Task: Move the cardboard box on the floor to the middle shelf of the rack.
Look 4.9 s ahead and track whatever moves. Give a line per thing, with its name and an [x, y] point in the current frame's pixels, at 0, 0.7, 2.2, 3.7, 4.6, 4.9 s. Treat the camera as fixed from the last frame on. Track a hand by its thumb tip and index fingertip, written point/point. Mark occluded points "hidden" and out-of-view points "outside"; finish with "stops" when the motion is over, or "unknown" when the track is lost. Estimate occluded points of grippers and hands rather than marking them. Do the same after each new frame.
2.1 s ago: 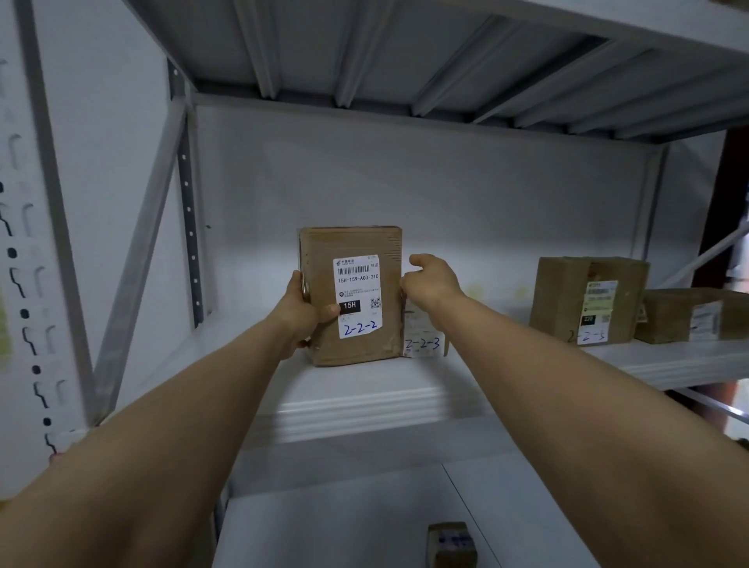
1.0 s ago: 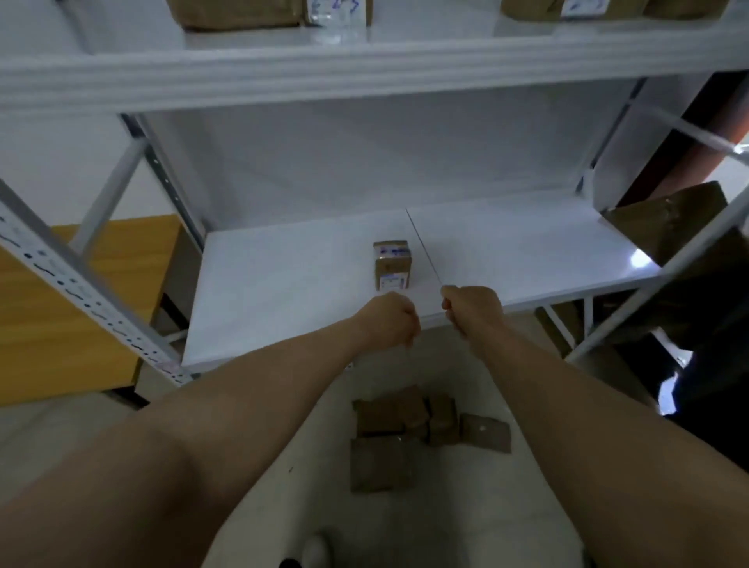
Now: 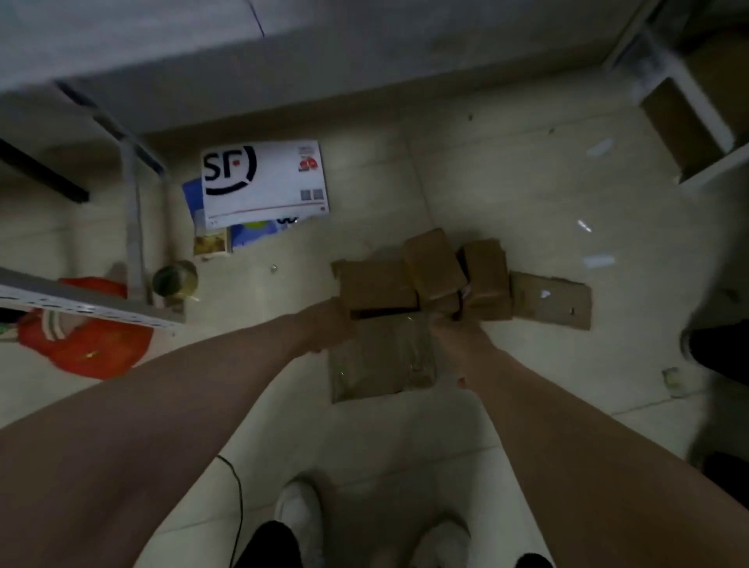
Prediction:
large taped cardboard box labeled 2-2-1: [382, 356] [407, 371] hidden hidden hidden hidden
left hand: [350, 327]/[352, 329] [359, 322]/[368, 355] unknown
right hand: [430, 323]/[429, 336] [459, 289]/[474, 329] unknown

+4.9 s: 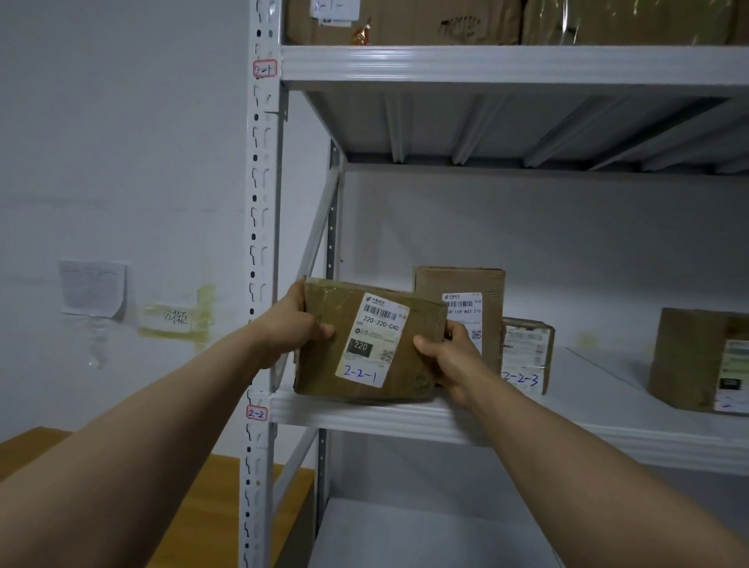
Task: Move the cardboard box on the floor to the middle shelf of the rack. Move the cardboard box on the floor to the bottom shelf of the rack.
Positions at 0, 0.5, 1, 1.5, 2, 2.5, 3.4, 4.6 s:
large taped cardboard box labeled 2-2-1: [370, 342] [353, 345] [350, 336] [353, 333] [352, 332] [354, 338] hidden hidden
left hand: [331, 334]/[321, 285] [325, 335]/[328, 290] [354, 343]/[356, 292] [357, 339]/[359, 290] [353, 340]/[355, 286] [494, 415]/[481, 417] outside outside
right hand: [413, 341]/[430, 324] [400, 341]/[416, 336] [406, 340]/[414, 341] [438, 331]/[436, 350] [434, 342]/[430, 357] [503, 379]/[508, 397] outside outside

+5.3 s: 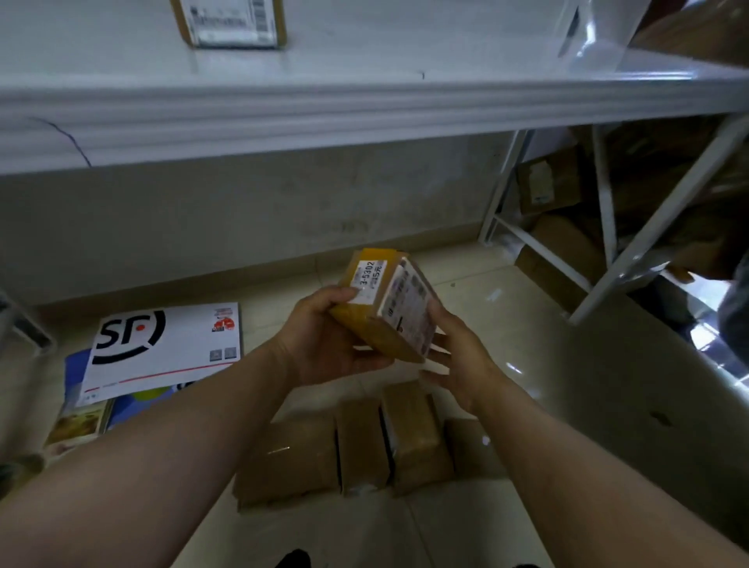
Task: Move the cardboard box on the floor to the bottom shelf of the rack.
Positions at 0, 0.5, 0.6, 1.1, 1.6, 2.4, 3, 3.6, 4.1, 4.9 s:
small yellow-taped box labeled 2-3-7: [385, 305] [414, 336] [410, 348] [370, 337] [374, 341] [363, 256] outside [485, 12] [588, 26] [645, 29]
left hand: [363, 298]/[391, 305] [377, 305]/[383, 314] [394, 346]/[378, 305] [364, 382]/[376, 351] [340, 355]/[307, 284] [334, 296]/[358, 273] outside [429, 7]/outside [548, 23]/outside [578, 53]/[596, 15]
right hand: [430, 300]/[416, 313] [431, 316]/[439, 300] [419, 325]/[436, 295] [434, 297]/[408, 312] [386, 377]/[388, 326] [419, 153]/[356, 199] outside outside [572, 18]/outside [640, 36]/[726, 2]

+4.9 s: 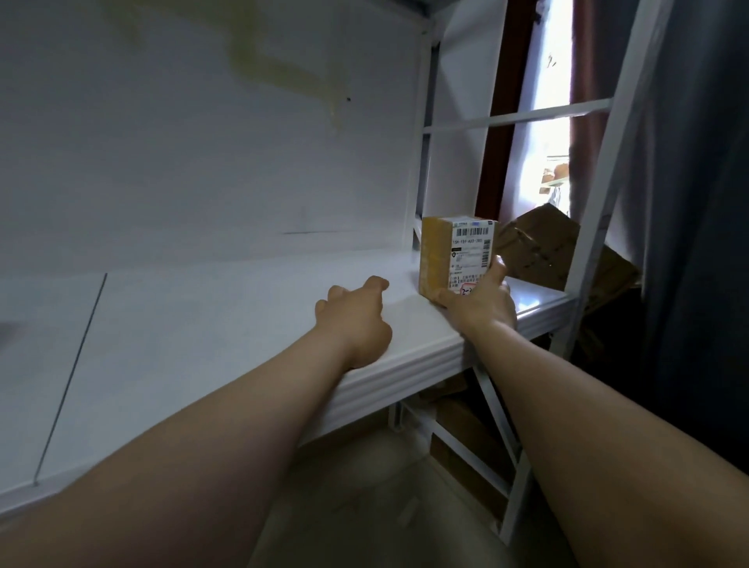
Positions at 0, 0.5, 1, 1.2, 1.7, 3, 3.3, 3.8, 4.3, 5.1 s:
small cardboard box labeled 2-3-6: outside outside outside outside outside outside outside outside [57, 549] [349, 296]
left hand: [369, 318]/[384, 278] [419, 476]/[431, 459] outside outside outside outside outside outside unknown
right hand: [435, 287]/[497, 257] [438, 385]/[460, 382] outside outside outside outside outside outside unknown

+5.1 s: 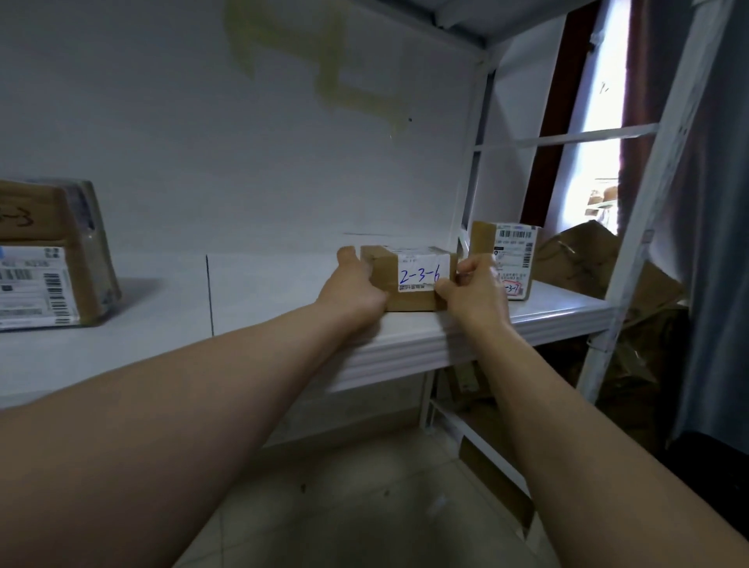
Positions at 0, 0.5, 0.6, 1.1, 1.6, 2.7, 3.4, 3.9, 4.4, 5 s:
small cardboard box labeled 2-3-6: [408, 279] [418, 274] [419, 273] [422, 270] [430, 270] [403, 270] stops
left hand: [382, 294]/[351, 251] [389, 293]/[390, 272] [388, 295]/[396, 276] [392, 291]/[404, 275] [398, 288]/[397, 270] [238, 532]/[236, 544] outside outside outside outside
right hand: [439, 276]/[457, 268] [451, 285]/[454, 273] [452, 286]/[454, 272] [450, 289]/[448, 273] [453, 290]/[451, 281] [302, 533]/[309, 544] outside outside outside outside

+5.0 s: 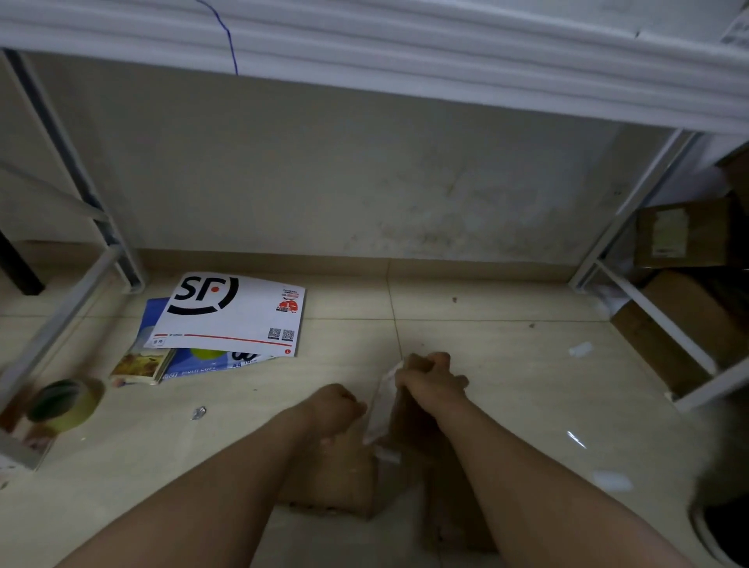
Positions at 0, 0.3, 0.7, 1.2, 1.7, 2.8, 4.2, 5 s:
cardboard box labeled 2-3-4: [401, 410] [384, 366] [375, 352] [367, 428] [373, 365] [376, 324] outside outside
left hand: [363, 405]/[356, 413] [372, 370]/[366, 385] [364, 380]/[352, 344] [351, 411]/[373, 367] [333, 334]/[339, 354] [331, 303]/[342, 312] outside outside
right hand: [395, 377]/[425, 362] [405, 353]/[405, 345] [416, 328]/[406, 337] [363, 370]/[363, 334] [377, 346]/[385, 325] [398, 306]/[403, 291] outside outside

